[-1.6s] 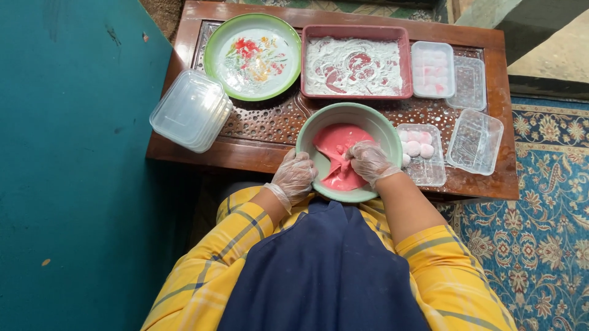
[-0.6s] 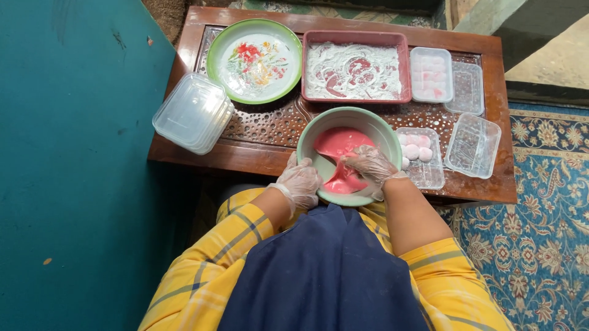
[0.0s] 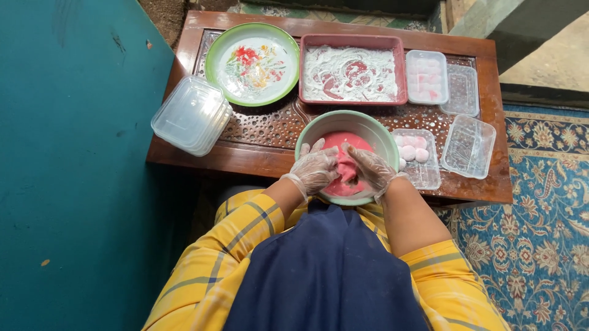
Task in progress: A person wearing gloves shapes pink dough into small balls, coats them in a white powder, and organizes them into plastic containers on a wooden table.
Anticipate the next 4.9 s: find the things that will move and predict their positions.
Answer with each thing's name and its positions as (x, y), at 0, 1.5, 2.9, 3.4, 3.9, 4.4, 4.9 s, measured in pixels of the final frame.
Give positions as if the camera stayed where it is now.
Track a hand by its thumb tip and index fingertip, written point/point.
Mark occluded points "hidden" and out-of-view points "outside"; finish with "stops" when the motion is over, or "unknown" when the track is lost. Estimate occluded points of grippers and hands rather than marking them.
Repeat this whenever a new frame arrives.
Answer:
small piece of pink dough: (343, 163) (331, 137) (340, 165) (353, 164) (332, 169) (344, 176) (345, 170)
left hand: (340, 174)/(334, 171) (330, 136)/(336, 142) (349, 154)/(351, 152) (334, 163)/(333, 166) (337, 166)/(340, 167) (338, 174)/(337, 183) (322, 156)/(334, 173)
right hand: (343, 153)/(343, 162) (385, 155)/(374, 157) (335, 167)/(338, 149) (378, 165)/(379, 159) (330, 185)/(333, 144) (343, 182)/(341, 175) (360, 172)/(362, 158)

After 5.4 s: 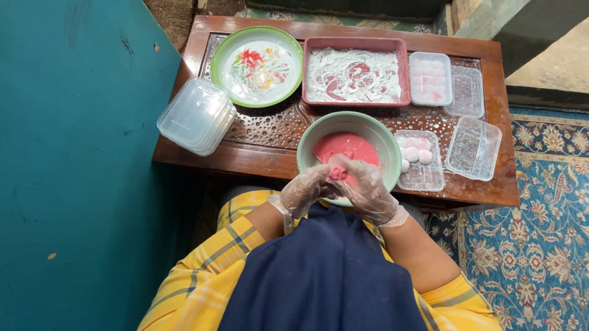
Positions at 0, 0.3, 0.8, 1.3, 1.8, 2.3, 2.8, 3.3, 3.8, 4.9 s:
small piece of pink dough: (338, 173) (346, 173) (336, 168) (336, 175) (352, 171) (324, 171) (338, 181) (352, 170) (336, 178) hidden
left hand: (337, 167)/(342, 170) (339, 171)/(336, 177) (321, 155)/(337, 169) (338, 173)/(341, 175) (328, 171)/(325, 173) (335, 171)/(338, 171) (340, 175)/(336, 183) (322, 164)/(329, 172) (336, 173)/(342, 174) (334, 174)/(339, 174)
right hand: (336, 183)/(338, 162) (341, 180)/(342, 172) (349, 172)/(351, 154) (332, 186)/(334, 166) (373, 177)/(370, 170) (329, 188)/(337, 148) (341, 190)/(337, 183) (369, 172)/(371, 161) (328, 181)/(333, 175) (331, 184)/(326, 170)

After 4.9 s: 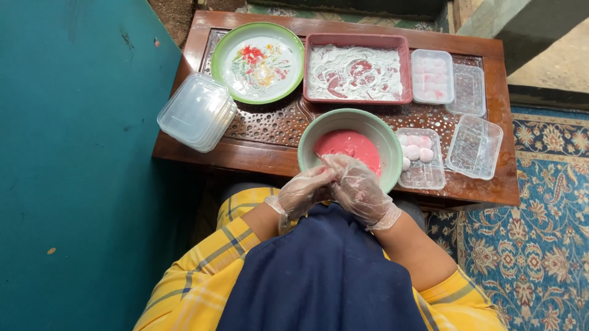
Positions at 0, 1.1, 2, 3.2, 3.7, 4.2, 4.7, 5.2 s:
small piece of pink dough: hidden (335, 174) hidden (340, 170) (332, 174) (349, 178) (328, 180) (350, 160)
left hand: (336, 170)/(340, 170) (333, 169)/(339, 171) (334, 170)/(341, 172) (326, 163)/(342, 169) (334, 176)/(341, 179) (300, 147)/(333, 143) (321, 151)/(339, 161) (309, 149)/(354, 154)
right hand: (333, 180)/(327, 166) (324, 184)/(326, 158) (326, 182)/(327, 158) (339, 172)/(339, 161) (333, 187)/(333, 167) (342, 179)/(343, 163) (338, 188)/(350, 153) (356, 166)/(355, 150)

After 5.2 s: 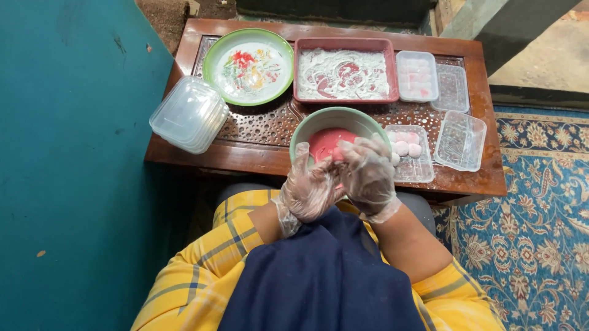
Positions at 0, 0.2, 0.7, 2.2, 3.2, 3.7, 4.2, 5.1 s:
small piece of pink dough: (339, 154) (364, 139) (314, 179) (316, 177) hidden hidden hidden hidden
left hand: (299, 146)/(343, 150) (297, 148)/(344, 151) (311, 138)/(334, 145) (319, 153)/(323, 144) (330, 142)/(337, 126) (321, 126)/(363, 127) (352, 144)/(358, 136) (318, 139)/(341, 131)
right hand: (344, 160)/(343, 145) (367, 141)/(363, 149) (317, 189)/(314, 167) (326, 182)/(340, 145) (348, 184)/(354, 143) (330, 163)/(324, 124) (320, 157)/(323, 111) (305, 199)/(299, 153)

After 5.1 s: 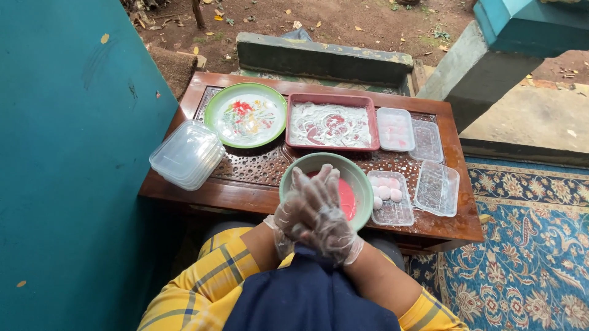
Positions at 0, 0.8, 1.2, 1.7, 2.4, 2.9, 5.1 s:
left hand: (308, 180)/(328, 173) (349, 223)/(355, 209) (289, 207)/(309, 159) (300, 181)/(329, 167) (291, 196)/(312, 166) (304, 190)/(313, 183) (325, 206)/(331, 184)
right hand: (294, 235)/(290, 191) (317, 193)/(328, 159) (291, 240)/(291, 199) (290, 231)/(313, 191) (291, 234)/(291, 192) (284, 228)/(278, 184) (306, 210)/(311, 170)

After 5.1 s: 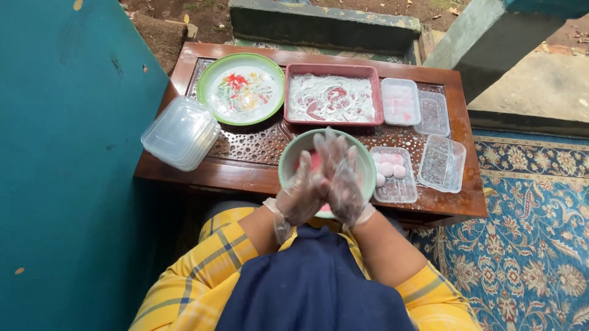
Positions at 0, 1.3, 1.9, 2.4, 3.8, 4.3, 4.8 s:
left hand: (326, 187)/(333, 164) (330, 185)/(335, 160) (304, 164)/(326, 152) (287, 147)/(322, 140) (310, 171)/(330, 189) (319, 181)/(321, 157) (303, 167)/(302, 132)
right hand: (306, 192)/(312, 149) (307, 185)/(308, 146) (301, 197)/(299, 158) (294, 212)/(292, 174) (302, 185)/(305, 150) (296, 215)/(294, 174) (279, 224)/(274, 176)

